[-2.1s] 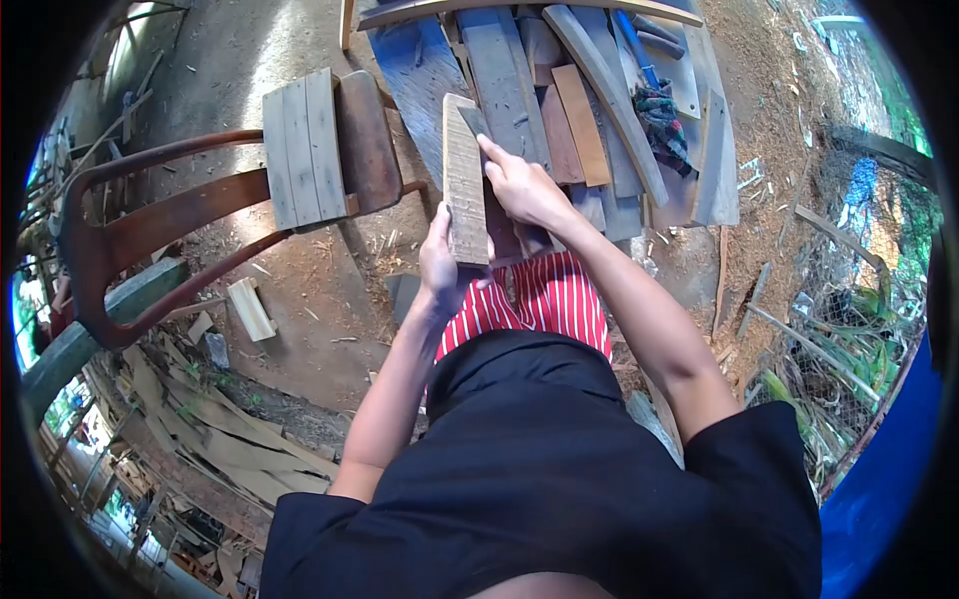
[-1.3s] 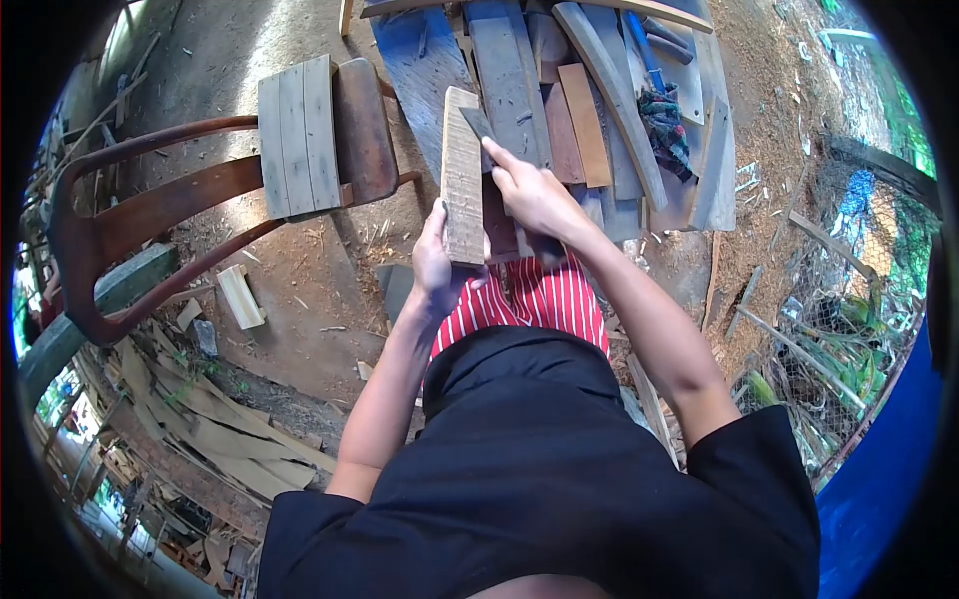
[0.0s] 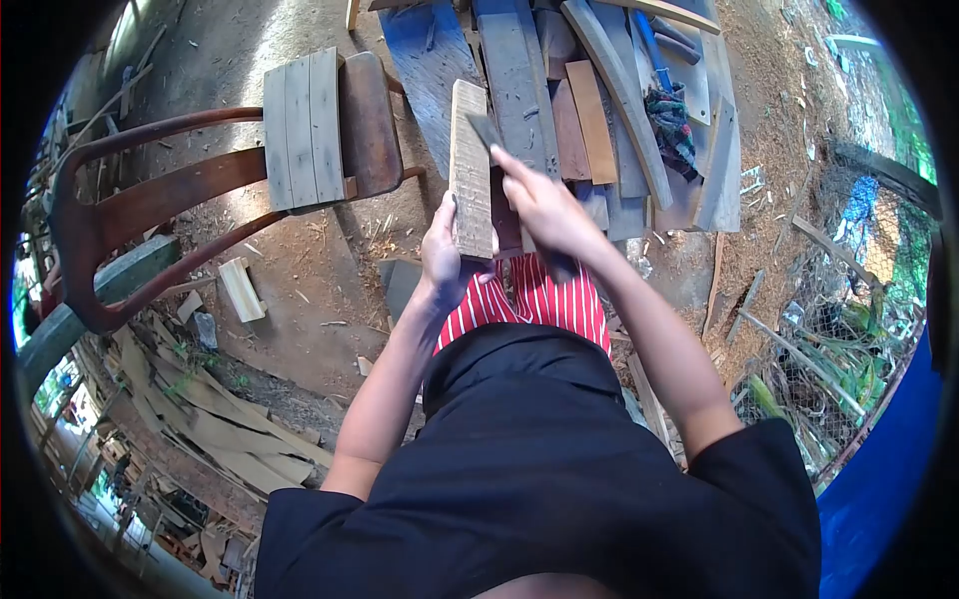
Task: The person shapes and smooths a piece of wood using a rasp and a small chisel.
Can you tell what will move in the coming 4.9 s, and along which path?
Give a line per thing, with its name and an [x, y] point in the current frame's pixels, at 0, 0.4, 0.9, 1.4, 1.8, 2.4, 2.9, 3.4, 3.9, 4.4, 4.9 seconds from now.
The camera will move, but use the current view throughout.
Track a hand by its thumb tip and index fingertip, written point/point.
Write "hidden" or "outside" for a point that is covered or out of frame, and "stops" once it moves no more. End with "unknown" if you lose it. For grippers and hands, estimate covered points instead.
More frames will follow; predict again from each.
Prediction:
light brown rough-sawn wooden plank: [470, 172] [467, 170] [473, 170] [471, 170] [470, 170] [468, 173] [471, 172] [485, 174] [501, 167] [497, 164] [496, 160]
flat-bladed chisel with wooden handle: [518, 192] [519, 193] [511, 158] [512, 184] [513, 181] [512, 155] [515, 156] [510, 144] [556, 236] stops
left hand: [445, 195]/[491, 212] [439, 191]/[489, 208] [445, 190]/[487, 204] [444, 193]/[489, 206] [441, 191]/[490, 206] [439, 195]/[488, 212] [444, 195]/[490, 213] [466, 201]/[510, 202] [490, 198]/[535, 193] [488, 197]/[528, 180] [487, 191]/[531, 176]
right hand: [510, 182]/[500, 151] [515, 182]/[503, 148] [507, 144]/[495, 116] [509, 177]/[497, 145] [507, 174]/[494, 145] [501, 144]/[487, 118] [493, 121]/[484, 94] [516, 172]/[527, 136] [573, 270]/[561, 217] [575, 276]/[561, 222] [574, 267]/[554, 210]

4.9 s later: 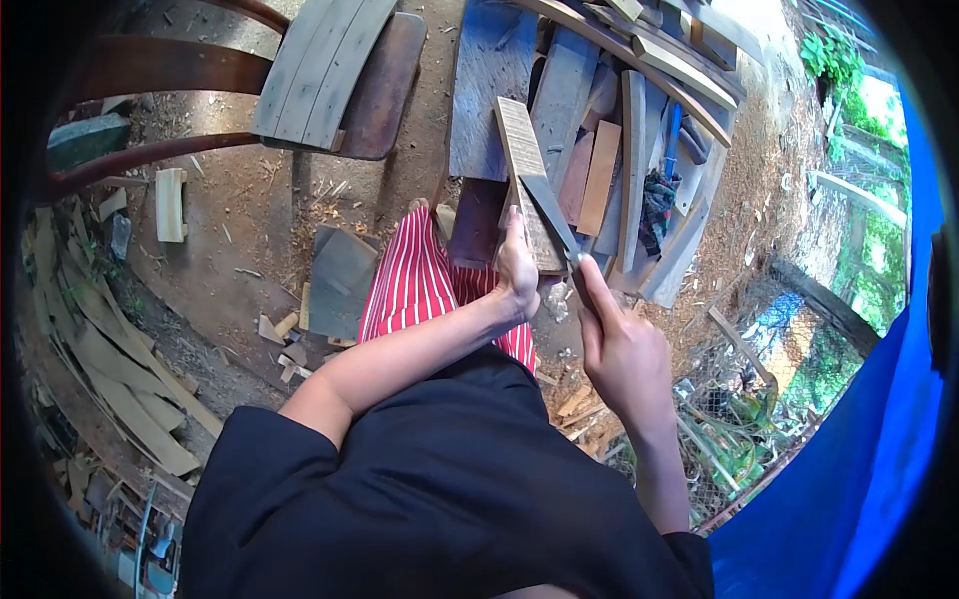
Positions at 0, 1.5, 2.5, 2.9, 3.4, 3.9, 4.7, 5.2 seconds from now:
flat-bladed chisel with wooden handle: [578, 273] [571, 218] [578, 239] [562, 196] [566, 191] [600, 252] [559, 158] [576, 202]
left hand: [510, 207]/[552, 210] [494, 220]/[530, 218] [510, 211]/[551, 210] [509, 207]/[548, 204] [509, 209]/[552, 212] [509, 209]/[547, 210] [513, 207]/[556, 210] [512, 210]/[555, 214]
right hand: [586, 307]/[588, 255] [585, 244]/[585, 210] [589, 274]/[585, 237] [573, 222]/[568, 189] [578, 213]/[570, 188] [613, 293]/[605, 242] [575, 178]/[569, 157] [590, 234]/[588, 195]

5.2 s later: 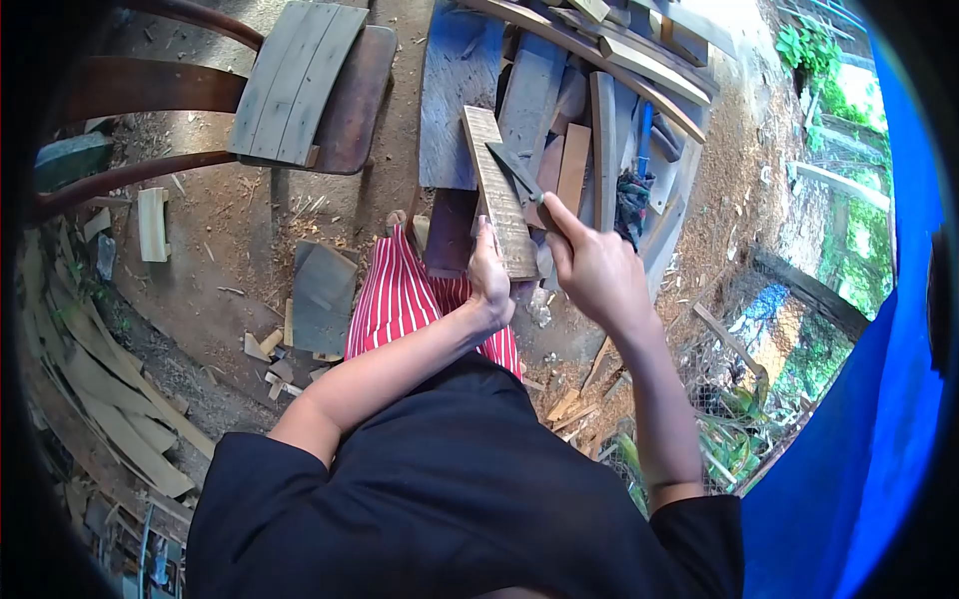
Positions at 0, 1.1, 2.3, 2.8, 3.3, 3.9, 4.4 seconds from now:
flat-bladed chisel with wooden handle: [541, 205] [550, 247] [535, 178] [524, 164] [537, 224] [527, 172] [524, 174]
right hand: [555, 237]/[552, 198] [559, 276]/[559, 238] [548, 197]/[541, 170] [532, 178]/[528, 154] [543, 251]/[540, 217] [535, 194]/[534, 165] [537, 197]/[529, 170]

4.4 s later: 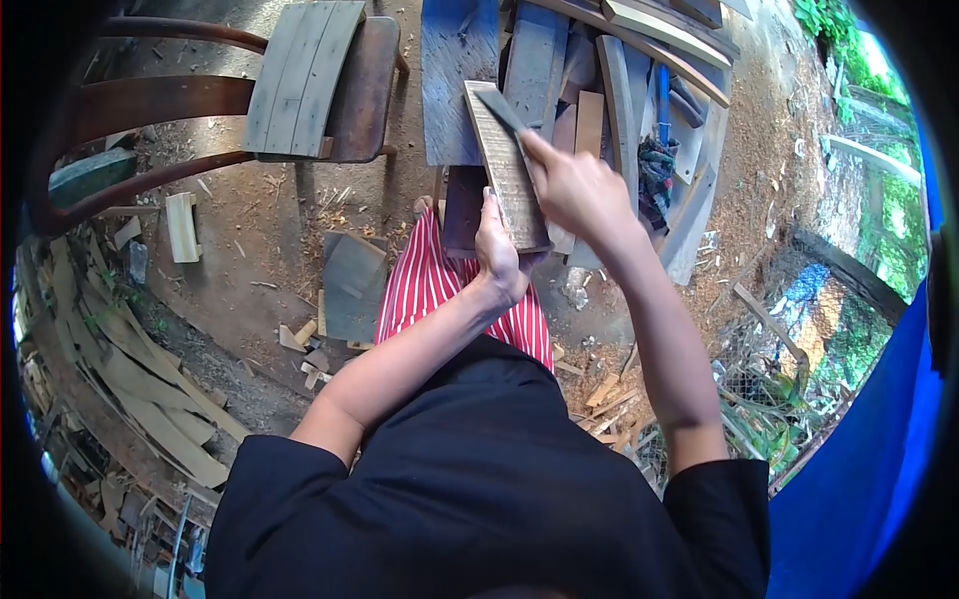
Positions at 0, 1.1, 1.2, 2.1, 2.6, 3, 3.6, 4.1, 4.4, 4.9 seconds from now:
flat-bladed chisel with wooden handle: [523, 141] [578, 265] [543, 200] [525, 161] [534, 174] [510, 133] [535, 163] [536, 142] [537, 164] [533, 148]
right hand: [538, 163]/[530, 136] [594, 309]/[590, 250] [558, 228]/[558, 185] [539, 181]/[535, 150] [547, 197]/[545, 168] [517, 147]/[516, 120] [542, 173]/[537, 150] [540, 160]/[539, 133] [540, 189]/[541, 156] [542, 169]/[543, 143]

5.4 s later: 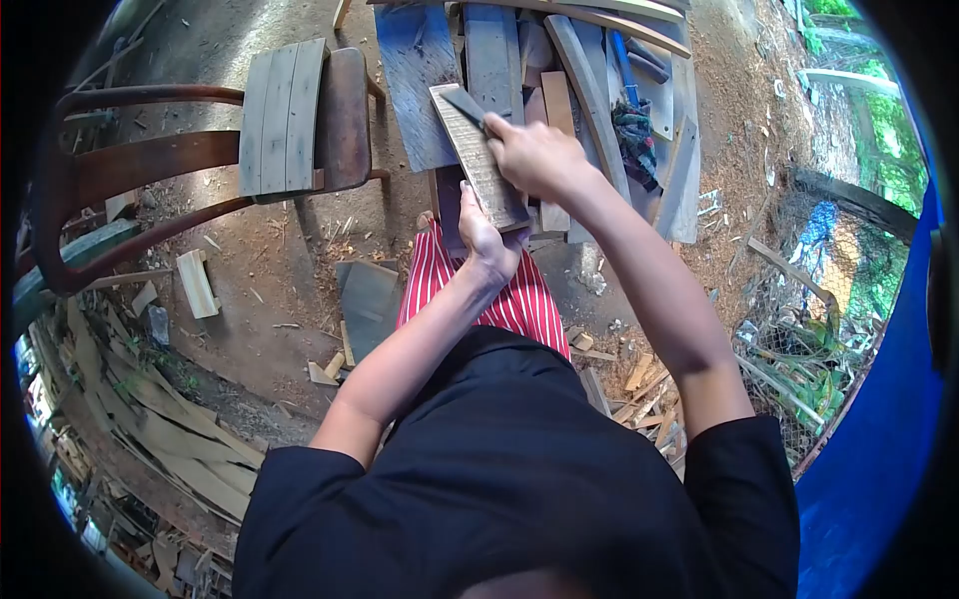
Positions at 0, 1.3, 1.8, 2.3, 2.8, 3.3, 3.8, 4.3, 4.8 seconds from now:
flat-bladed chisel with wooden handle: [490, 127] [522, 200] [502, 178] [505, 162] [531, 235] [536, 261] [552, 244] [525, 196] [527, 246]
left hand: [461, 180]/[498, 168] [470, 194]/[508, 182] [467, 188]/[507, 171] [464, 184]/[505, 166] [453, 196]/[488, 190] [445, 187]/[487, 188] [462, 191]/[509, 186] [465, 193]/[512, 191] [446, 194]/[481, 192]
right hand: [496, 139]/[492, 118] [540, 226]/[529, 182] [524, 211]/[512, 169] [525, 192]/[514, 148] [546, 266]/[539, 216] [553, 294]/[546, 245] [573, 276]/[563, 227] [543, 221]/[534, 182] [551, 280]/[541, 235]

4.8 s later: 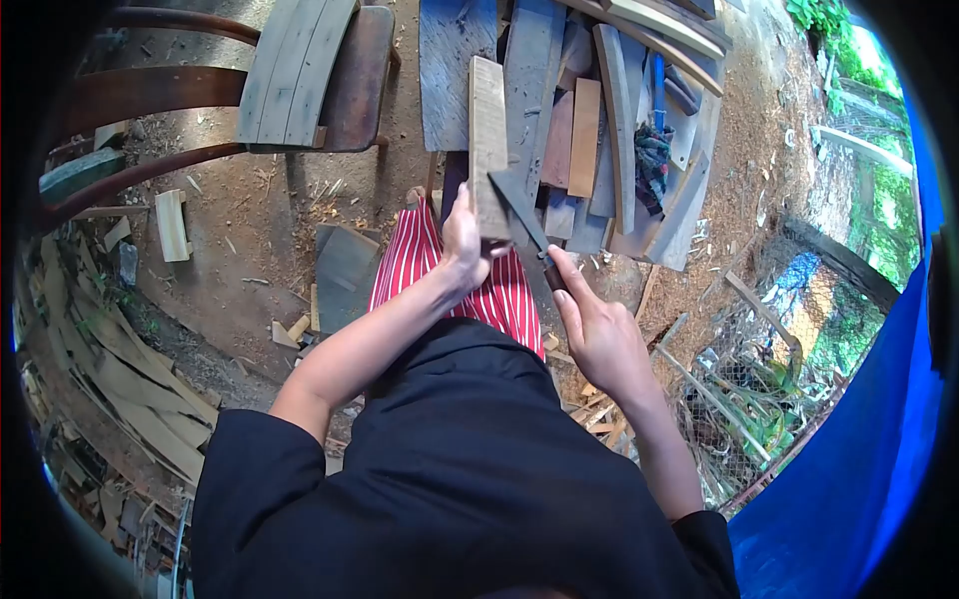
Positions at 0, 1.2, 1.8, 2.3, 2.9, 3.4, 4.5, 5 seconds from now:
light brown rough-sawn wooden plank: [489, 147] [505, 150] [501, 150] [503, 150] [502, 149] [502, 148] [524, 223] [496, 134]
flat-bladed chisel with wooden handle: [545, 258] [537, 158] [543, 209] [546, 186] [536, 137] [537, 153] [656, 138] [656, 138]
left hand: [463, 183]/[500, 188] [480, 175]/[523, 179] [472, 183]/[517, 189] [475, 178]/[521, 187] [472, 176]/[518, 180] [471, 175]/[515, 181] [394, 227]/[460, 259] [525, 185]/[516, 169]
right hand: [563, 297]/[560, 249] [545, 182]/[544, 148] [556, 249]/[552, 206] [563, 217]/[559, 179] [544, 162]/[540, 128] [546, 185]/[540, 152] [689, 130]/[630, 106] [540, 216]/[533, 202]

